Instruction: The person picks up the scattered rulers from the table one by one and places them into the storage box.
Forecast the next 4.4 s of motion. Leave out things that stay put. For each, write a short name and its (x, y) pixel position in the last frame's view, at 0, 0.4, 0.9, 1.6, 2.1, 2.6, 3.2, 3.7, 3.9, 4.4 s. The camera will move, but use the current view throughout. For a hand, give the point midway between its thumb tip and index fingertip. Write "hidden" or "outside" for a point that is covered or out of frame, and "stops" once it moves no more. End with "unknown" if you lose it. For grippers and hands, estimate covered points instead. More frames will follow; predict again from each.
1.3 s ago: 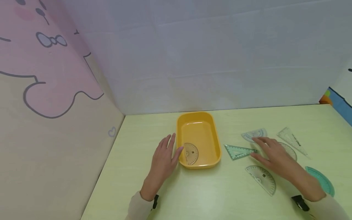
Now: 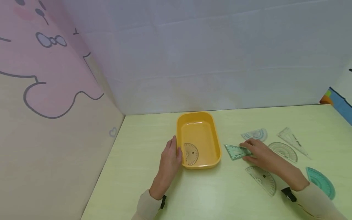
left hand: (177, 142) (178, 142) (178, 143) (178, 146) (177, 148) stops
right hand: (241, 152) (241, 153) (241, 154) (238, 154) (235, 153) (234, 152) (234, 153) (232, 153) (233, 153) (235, 152)

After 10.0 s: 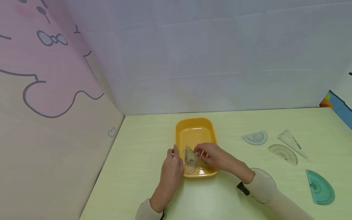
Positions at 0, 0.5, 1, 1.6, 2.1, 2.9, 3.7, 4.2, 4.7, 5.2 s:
right hand: (196, 157) (195, 159) (195, 158) (195, 157) (196, 158) (201, 154) (209, 150) (219, 149) (226, 151) (232, 153)

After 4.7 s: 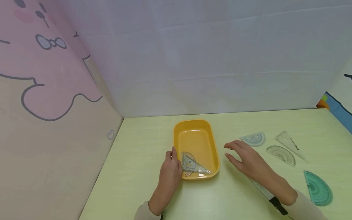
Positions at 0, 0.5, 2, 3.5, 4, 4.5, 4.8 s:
right hand: (225, 152) (230, 155) (246, 168) (256, 178) stops

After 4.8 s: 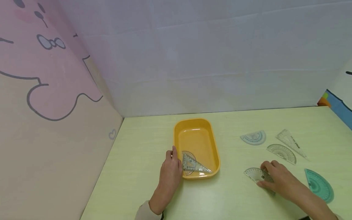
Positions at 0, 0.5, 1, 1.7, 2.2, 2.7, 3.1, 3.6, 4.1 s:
large clear protractor: (261, 179) (261, 178) (261, 178) (260, 177) (260, 177) (259, 176) (257, 173) (255, 167) (252, 163)
right hand: (258, 176) (257, 176) (258, 175) (259, 173) (260, 173) (259, 170) (258, 167) (258, 160) (255, 156)

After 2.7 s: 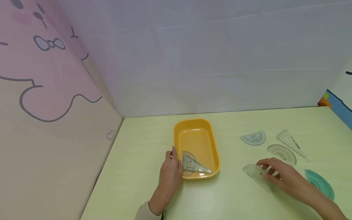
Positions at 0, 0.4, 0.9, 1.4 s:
large clear protractor: (259, 177) (257, 173) (255, 167) (252, 164)
right hand: (259, 171) (258, 167) (258, 161) (255, 157)

